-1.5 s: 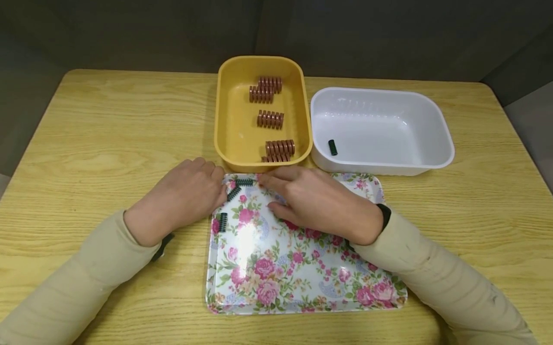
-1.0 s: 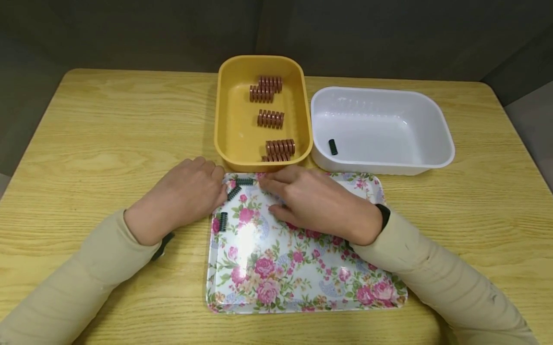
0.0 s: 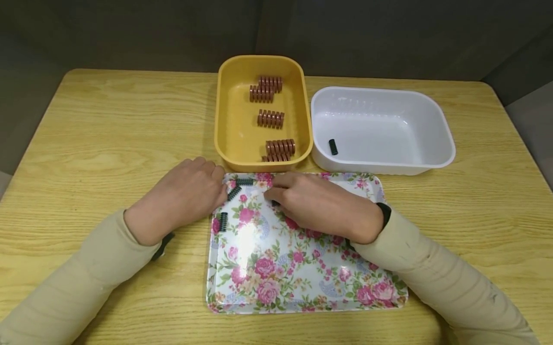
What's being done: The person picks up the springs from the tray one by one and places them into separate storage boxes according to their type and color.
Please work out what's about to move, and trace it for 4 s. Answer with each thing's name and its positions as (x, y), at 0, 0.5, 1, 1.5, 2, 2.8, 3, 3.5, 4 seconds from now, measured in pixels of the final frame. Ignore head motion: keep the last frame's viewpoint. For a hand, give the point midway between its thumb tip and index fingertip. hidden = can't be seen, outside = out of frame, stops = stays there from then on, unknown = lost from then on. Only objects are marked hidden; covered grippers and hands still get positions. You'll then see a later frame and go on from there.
small dark green spring: (276, 203) (276, 204) (274, 206) (275, 205) (276, 200) (279, 191) (281, 187) (287, 177) (292, 153)
right hand: (283, 202) (283, 204) (283, 206) (282, 205) (285, 202) (286, 193) (288, 192) (292, 180) (300, 158)

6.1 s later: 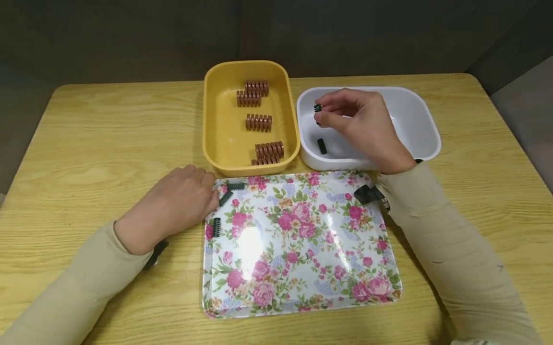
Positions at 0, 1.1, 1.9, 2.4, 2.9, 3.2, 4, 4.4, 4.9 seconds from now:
small dark green spring: (318, 108) (319, 129) (321, 144) stops
right hand: (322, 113) (324, 132) (328, 139) (329, 129) (320, 131) (311, 140) (282, 169) (267, 181) (247, 182)

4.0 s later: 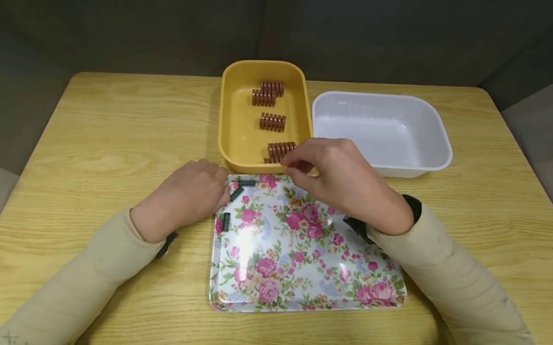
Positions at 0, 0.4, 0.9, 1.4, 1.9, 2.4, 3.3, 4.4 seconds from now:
right hand: (295, 168) (279, 179) (260, 179) (249, 186) (240, 203) (244, 200) (235, 215) (237, 228)

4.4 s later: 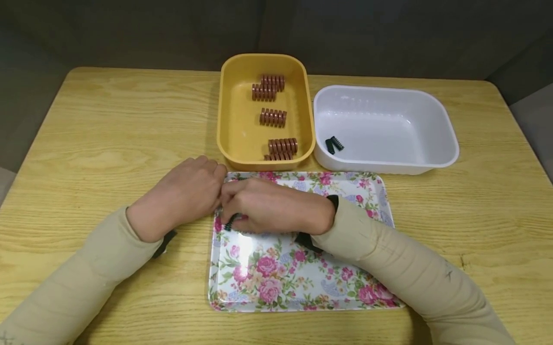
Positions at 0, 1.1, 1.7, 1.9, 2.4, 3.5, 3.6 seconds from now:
small dark green spring: (231, 222) (234, 226) (232, 223) (231, 219) (233, 209) (260, 164) (263, 160)
right hand: (236, 226) (239, 231) (235, 228) (235, 225) (236, 213) (268, 169) (270, 165)

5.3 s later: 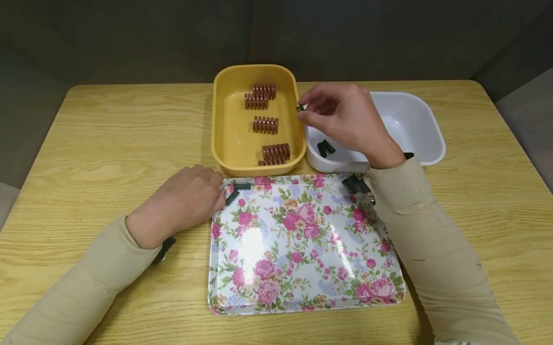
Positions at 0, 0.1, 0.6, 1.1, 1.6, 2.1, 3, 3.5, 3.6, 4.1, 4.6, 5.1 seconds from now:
small dark green spring: (301, 108) (302, 108) (311, 113) (315, 127) (318, 136) (320, 141) (322, 145) stops
right hand: (309, 113) (311, 114) (319, 119) (322, 132) (325, 141) (329, 144) (326, 133) (316, 133) (315, 133) (298, 145) (280, 161) (268, 178)

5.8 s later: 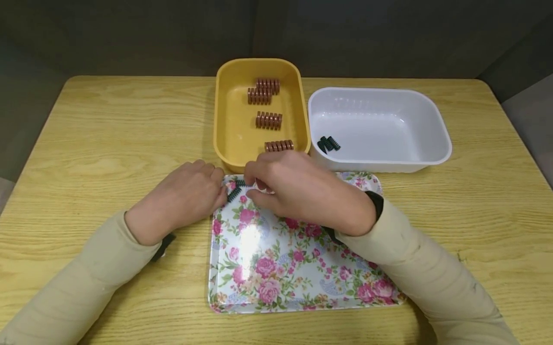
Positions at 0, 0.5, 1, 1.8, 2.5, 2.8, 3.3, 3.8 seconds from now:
small dark green spring: (233, 194) (233, 194) hidden hidden (231, 199) (233, 200) (237, 208) (239, 213)
right hand: (258, 192) (251, 202) (247, 211) (245, 204) (243, 203) (243, 203) (246, 208) (249, 212)

